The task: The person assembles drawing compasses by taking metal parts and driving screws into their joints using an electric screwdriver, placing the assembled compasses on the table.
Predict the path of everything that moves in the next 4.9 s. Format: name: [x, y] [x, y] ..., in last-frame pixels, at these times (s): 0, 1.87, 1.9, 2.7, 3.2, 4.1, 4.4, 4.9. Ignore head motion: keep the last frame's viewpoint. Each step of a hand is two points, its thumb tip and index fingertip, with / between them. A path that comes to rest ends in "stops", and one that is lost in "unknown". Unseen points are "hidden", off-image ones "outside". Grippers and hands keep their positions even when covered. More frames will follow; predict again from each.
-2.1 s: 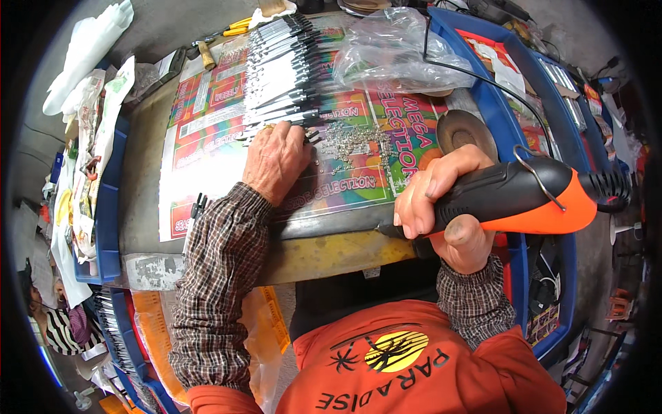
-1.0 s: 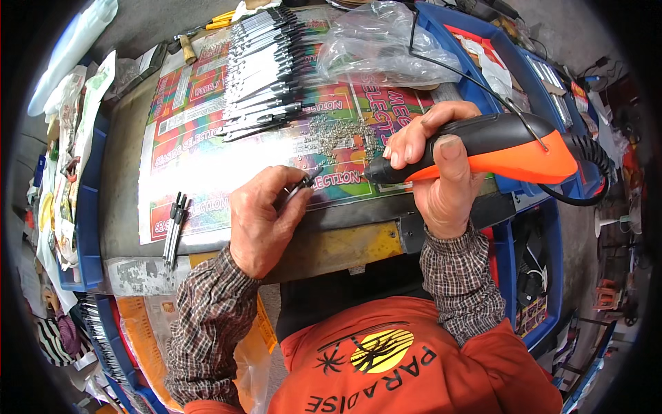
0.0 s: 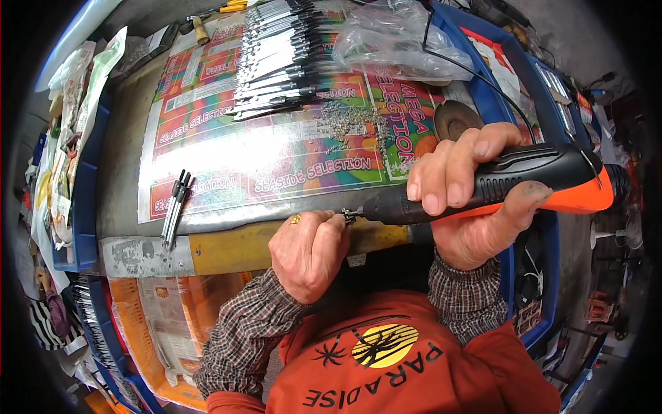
black and orange electric screwdriver: [502, 183] [522, 227] [521, 230] [478, 266] [441, 291] [389, 309] [374, 307] [385, 296]
silver compass with black head: [339, 217] [329, 240] [328, 242] [319, 277] [328, 267] [332, 264] stops
left hand: [337, 223]/[338, 219] [326, 244]/[329, 227] [324, 248]/[324, 232] [319, 277]/[322, 267] [327, 266]/[331, 263] [332, 263]/[333, 263] stops
right hand: [560, 203]/[485, 143] [581, 262]/[518, 182] [580, 268]/[518, 187] unknown

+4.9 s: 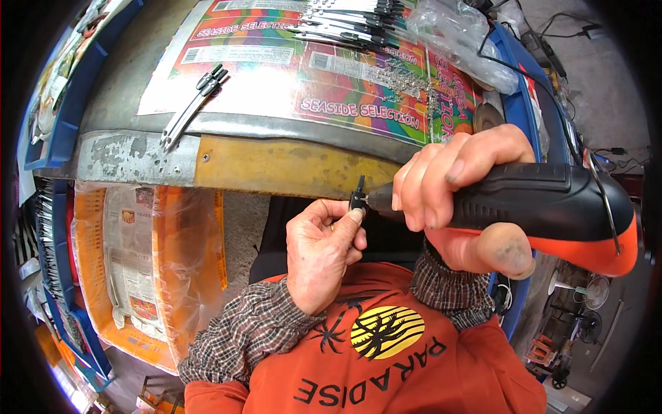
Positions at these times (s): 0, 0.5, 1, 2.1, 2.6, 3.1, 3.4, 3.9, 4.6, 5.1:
black and orange electric screwdriver: [514, 206] [507, 217] [502, 217] [505, 228] [546, 232] [564, 211] [559, 194] [557, 184] [557, 163] [546, 150]
silver compass with black head: [356, 209] [355, 208] [356, 207] [355, 208] [296, 190] [184, 85] [220, 65] stops
silver compass with black head: hidden hidden hidden hidden hidden hidden hidden hidden [333, 47] [344, 58]
left hand: [358, 209]/[357, 212] [358, 207]/[356, 210] [358, 210]/[357, 210] [358, 208]/[355, 210] [294, 190]/[288, 174] [177, 103]/[178, 88] [203, 78]/[205, 55] [327, 45]/[332, 34] [326, 47]/[325, 38] [346, 70]/[352, 48]
right hand: [518, 295]/[461, 165] [518, 307]/[468, 178] [509, 310]/[465, 185] [472, 315]/[435, 189] [552, 298]/[517, 192] [529, 242]/[507, 164] [523, 218]/[502, 153] [510, 192]/[515, 147] [539, 148]/[521, 123] [520, 124]/[521, 111]

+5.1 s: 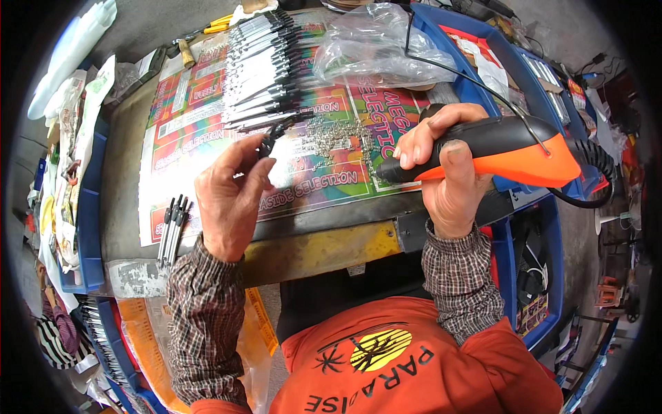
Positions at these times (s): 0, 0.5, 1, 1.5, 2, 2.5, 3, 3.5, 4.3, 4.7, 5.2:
black and orange electric screwdriver: [486, 151] [486, 146] [487, 141] [492, 142] [487, 157] [490, 162] [499, 164] [503, 169] [502, 174] [503, 177] [502, 201]
silver compass with black head: [261, 152] [299, 197] [328, 204] [339, 205] [338, 198] [341, 196] [341, 198] [340, 200] [340, 200] [341, 200] [333, 196]
silver compass with black head: [277, 130] [259, 142] stops
left hand: [267, 162]/[263, 140] [308, 201]/[306, 183] [325, 212]/[328, 198] [339, 213]/[339, 202] [336, 204]/[332, 197] [339, 205]/[341, 185] [339, 206]/[342, 192] [335, 205]/[339, 193] [335, 205]/[337, 194] [335, 205]/[336, 194] [330, 204]/[329, 194]
right hand: [436, 143]/[441, 118] [458, 135]/[445, 114] [460, 129]/[446, 111] [466, 126]/[455, 110] [504, 157]/[449, 119] [494, 162]/[450, 122] [510, 166]/[463, 123] [523, 176]/[460, 129] [519, 182]/[464, 136] [524, 188]/[461, 139] unknown

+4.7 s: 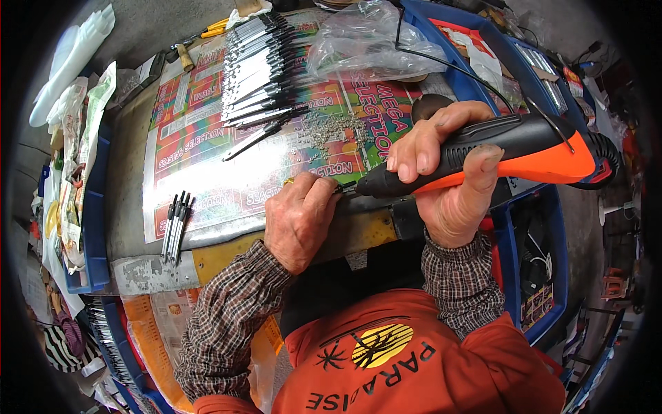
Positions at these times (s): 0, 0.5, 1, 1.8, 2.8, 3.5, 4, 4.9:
black and orange electric screwdriver: [486, 153] [484, 174] [481, 201] [402, 264] hidden [342, 293] [322, 298] [321, 306]
silver compass with black head: [336, 190] [329, 187] [294, 251] [302, 283] [309, 273] stops
left hand: [331, 196]/[331, 185] [325, 194]/[324, 184] [299, 254]/[300, 245] [314, 277]/[317, 272] [321, 263]/[327, 264] stops

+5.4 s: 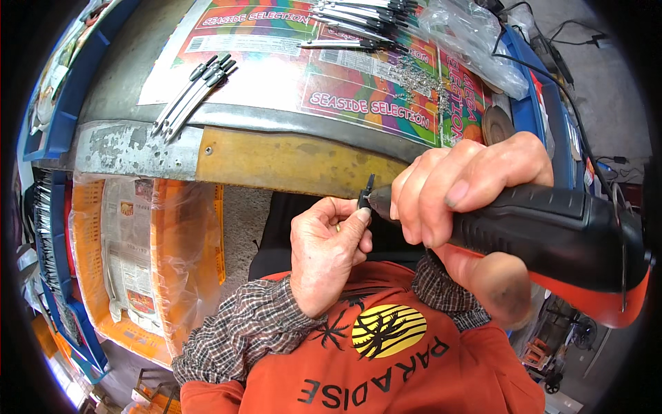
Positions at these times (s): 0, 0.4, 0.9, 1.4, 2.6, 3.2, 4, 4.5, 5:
black and orange electric screwdriver: [524, 232] [526, 226] [532, 237] [554, 249] [579, 203] [567, 178] [559, 170] [561, 179] [564, 180]
silver compass with black head: [363, 206] [363, 206] [362, 206] [332, 195] [182, 89] stops
silver compass with black head: [342, 45] [342, 45] [342, 45] [342, 45] [357, 47] [368, 55] [388, 151] [392, 169] [395, 168]
left hand: [366, 211]/[365, 211] [366, 210]/[365, 212] [365, 207]/[364, 209] [322, 201]/[321, 192] [344, 53]/[341, 45] [360, 65]/[363, 50] [374, 160]/[393, 142] [373, 174]/[392, 162] [380, 173]/[391, 168]
right hand: [510, 321]/[478, 196] [511, 318]/[473, 191] [491, 322]/[456, 166] [548, 320]/[535, 207] [568, 215]/[536, 158] [563, 167]/[541, 133] [552, 155]/[543, 129] [591, 213]/[554, 141] [595, 224]/[560, 147]

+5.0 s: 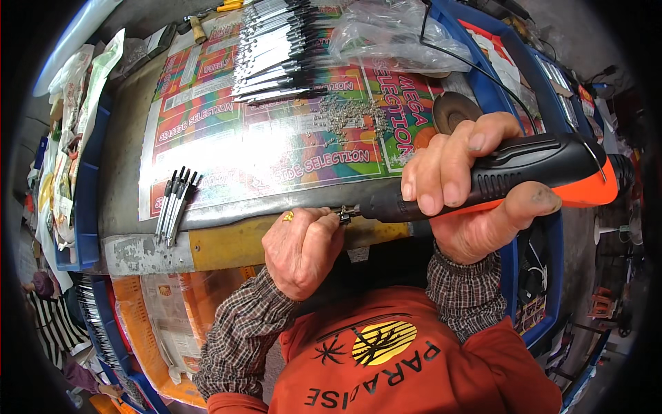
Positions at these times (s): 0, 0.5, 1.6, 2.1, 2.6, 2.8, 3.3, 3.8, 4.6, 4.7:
black and orange electric screwdriver: [499, 177] [509, 182] [511, 183] [514, 193] [509, 231] [491, 249] [449, 284] [432, 283] [409, 297] [407, 306]
silver compass with black head: [339, 216] [348, 221] [351, 221] [349, 223] [308, 273] [291, 290] [299, 295] [303, 280] [304, 276] [303, 274]
left hand: [335, 221]/[334, 219] [332, 220]/[343, 206] [333, 219]/[341, 209] [327, 223]/[339, 203] [316, 256]/[317, 243] [311, 270]/[312, 256] [323, 262]/[327, 258] [328, 256]/[333, 257] stops
right hand: [566, 213]/[481, 136] [550, 216]/[479, 134] [551, 211]/[484, 137] [562, 226]/[490, 141] [563, 290]/[500, 188] [538, 315]/[468, 210] [470, 352]/[410, 241] [468, 354]/[392, 257] [442, 367]/[370, 260] [424, 369]/[355, 293]

